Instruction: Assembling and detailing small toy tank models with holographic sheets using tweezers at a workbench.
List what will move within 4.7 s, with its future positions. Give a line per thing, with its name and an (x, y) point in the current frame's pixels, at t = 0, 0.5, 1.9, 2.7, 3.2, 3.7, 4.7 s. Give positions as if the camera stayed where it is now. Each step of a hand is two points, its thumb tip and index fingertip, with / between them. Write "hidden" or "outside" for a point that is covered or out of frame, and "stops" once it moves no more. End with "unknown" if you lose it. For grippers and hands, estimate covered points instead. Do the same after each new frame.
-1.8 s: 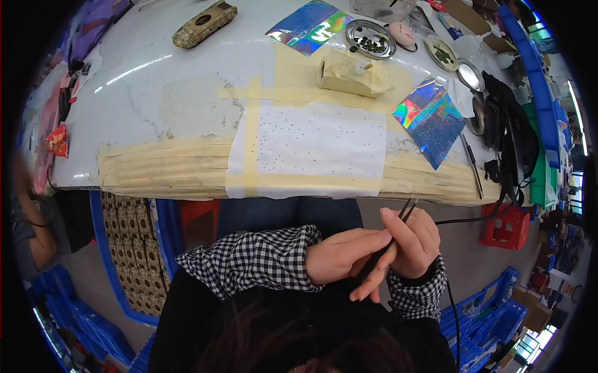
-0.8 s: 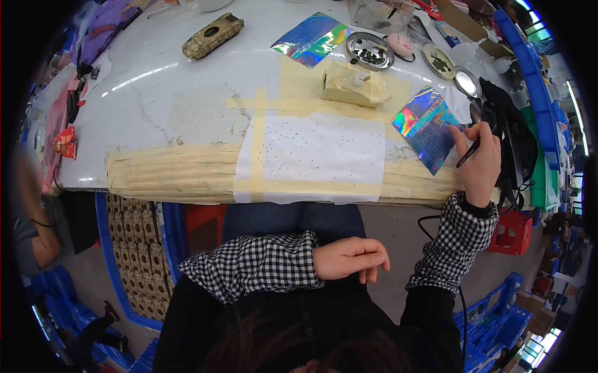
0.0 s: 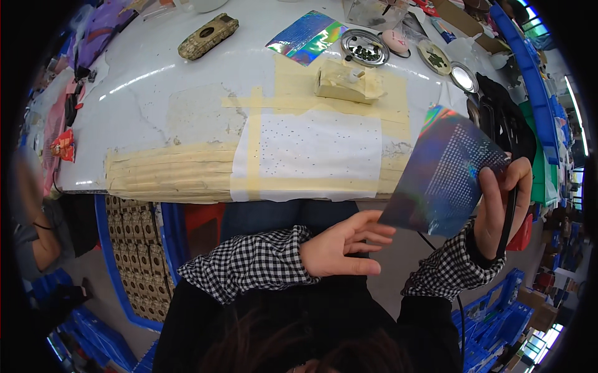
holographic sticker sheet: (447, 173) (333, 205) (334, 170) (290, 162) (280, 161) (278, 162) (275, 164)
black tweezers: (510, 207) (410, 197) (413, 208) (383, 212) (359, 237) (349, 231) (356, 239)
left hand: (377, 268)/(390, 218) (329, 212)/(341, 191) (225, 211)/(305, 167) (304, 203)/(290, 170) (296, 204)/(280, 165) (297, 204)/(292, 177) (294, 203)/(289, 176)
right hand: (481, 168)/(504, 183) (368, 185)/(396, 188) (374, 181)/(406, 187) (365, 204)/(372, 185) (320, 235)/(341, 193) (318, 222)/(323, 193) (324, 221)/(329, 197)

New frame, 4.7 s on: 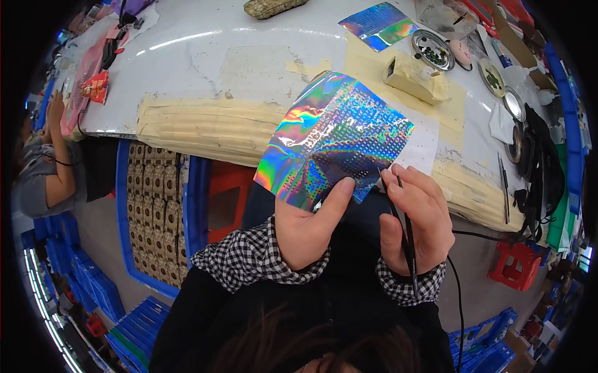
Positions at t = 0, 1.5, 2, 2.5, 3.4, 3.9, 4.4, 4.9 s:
holographic sticker sheet: (335, 140) (328, 138) (322, 137) (325, 140) (323, 138) (322, 139) (294, 128) (293, 128)
black tweezers: (406, 233) (384, 226) (384, 229) (381, 228) (385, 230) (385, 230) (417, 214) (415, 206)
left hand: (349, 184)/(350, 154) (348, 185)/(348, 159) (345, 184)/(343, 160) (346, 183)/(344, 158) (347, 186)/(349, 165) (346, 185)/(346, 163) (314, 168)/(302, 142) (312, 167)/(292, 136)
right hand: (375, 208)/(391, 185) (360, 195)/(372, 178) (357, 196)/(368, 173) (352, 204)/(361, 180) (354, 204)/(361, 178) (353, 206)/(360, 181) (395, 185)/(406, 161) (401, 178)/(400, 164)

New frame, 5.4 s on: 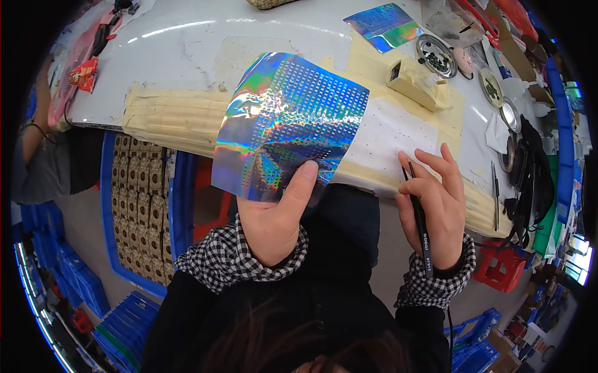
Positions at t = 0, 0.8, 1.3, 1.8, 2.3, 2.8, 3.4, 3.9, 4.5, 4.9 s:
holographic sticker sheet: (291, 127) (308, 130) (307, 127) (305, 129) (309, 130) (309, 130) (319, 135) (321, 137) (320, 137) (325, 136)
black tweezers: (419, 216) (387, 227) (389, 228) (388, 227) (386, 229) (391, 229) (392, 236) (390, 237) (388, 236) (398, 235)
left hand: (308, 170)/(289, 134) (333, 178)/(330, 148) (336, 181)/(335, 157) (336, 184)/(335, 158) (341, 185)/(340, 157) stops
right hand: (404, 191)/(409, 187) (350, 210)/(364, 185) (351, 207)/(366, 181) (354, 202)/(366, 180) (352, 205)/(366, 181) (353, 213)/(374, 183) (353, 212)/(372, 184) (352, 208)/(364, 188) (352, 208)/(362, 188) (358, 213)/(369, 190)

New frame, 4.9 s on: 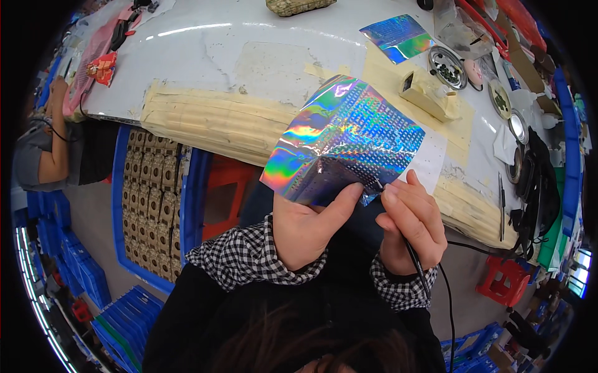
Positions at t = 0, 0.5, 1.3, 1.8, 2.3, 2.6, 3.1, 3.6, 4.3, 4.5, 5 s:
holographic sticker sheet: (341, 142) (339, 138) (315, 125) (319, 123) (337, 135) (332, 132) (338, 138) (336, 139) stops
black tweezers: (406, 239) (435, 223) (429, 210) (455, 214) (413, 234) (413, 232) (411, 237) (404, 239) (393, 241) (390, 243) (387, 243)
left hand: (355, 189)/(354, 162) (353, 191)/(342, 148) (328, 174)/(309, 128) (331, 179)/(314, 127) (353, 180)/(348, 148) (356, 190)/(358, 163) (357, 187)/(356, 160) (353, 183)/(354, 161) (350, 178)/(353, 161) (350, 178)/(354, 161) (348, 183)/(348, 149)
right hand: (370, 217)/(381, 194) (407, 207)/(409, 184) (415, 176)/(422, 166) (435, 185)/(445, 175) (379, 229)/(393, 199) (382, 225)/(395, 192) (376, 223)/(387, 197) unknown

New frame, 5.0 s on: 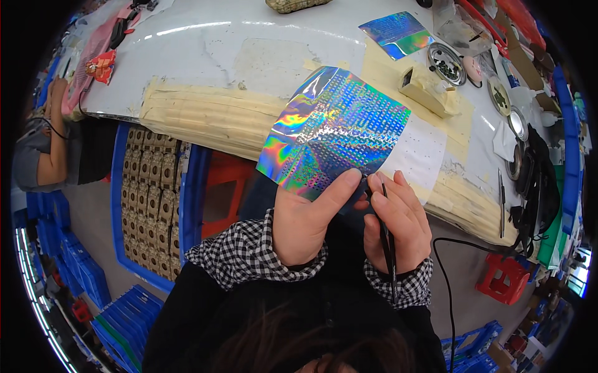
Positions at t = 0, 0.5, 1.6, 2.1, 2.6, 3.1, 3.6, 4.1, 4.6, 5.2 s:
holographic sticker sheet: (333, 133) (333, 133) (335, 133) (335, 135) (331, 132) (321, 131) (318, 130) (328, 131) (337, 144) (331, 134)
black tweezers: (388, 239) (388, 239) (377, 234) (383, 234) (388, 235) (425, 227) (427, 227) (427, 242) (404, 244) (433, 223)
left hand: (348, 178)/(348, 144) (350, 177)/(350, 144) (349, 174)/(351, 146) (350, 175)/(351, 148) (345, 172)/(347, 149) (336, 163)/(336, 145) (332, 163)/(332, 144) (346, 166)/(349, 150) (352, 180)/(356, 164) (348, 175)/(344, 162)
right hand: (363, 209)/(376, 192) (364, 207)/(374, 189) (353, 211)/(359, 189) unknown

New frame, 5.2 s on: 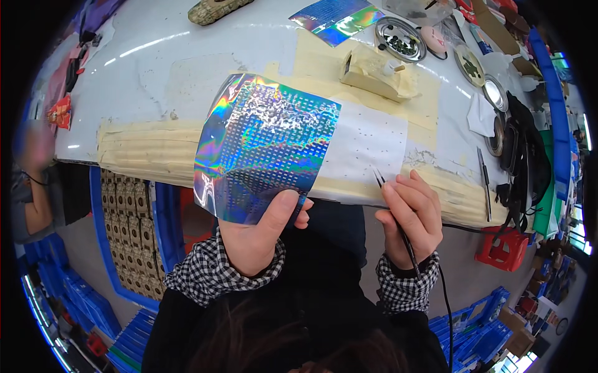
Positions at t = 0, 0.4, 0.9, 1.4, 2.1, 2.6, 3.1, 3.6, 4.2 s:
black tweezers: (400, 225) (398, 226) (398, 226) (401, 226) (403, 220) (403, 216) (404, 213) stops
left hand: (288, 191)/(286, 175) (281, 192)/(280, 177) (282, 204)/(283, 182) (282, 204)/(283, 180) (282, 191)/(284, 180) (284, 192)/(284, 173) (286, 201)/(284, 171) (288, 194)/(285, 168) (290, 197)/(287, 170)
right hand: (373, 212)/(384, 187) (368, 212)/(377, 191) (369, 213)/(376, 190) (371, 212)/(379, 188) (375, 207)/(387, 181) (375, 204)/(386, 176) (376, 202)/(387, 174) (376, 201)/(387, 173) (377, 196)/(389, 168)

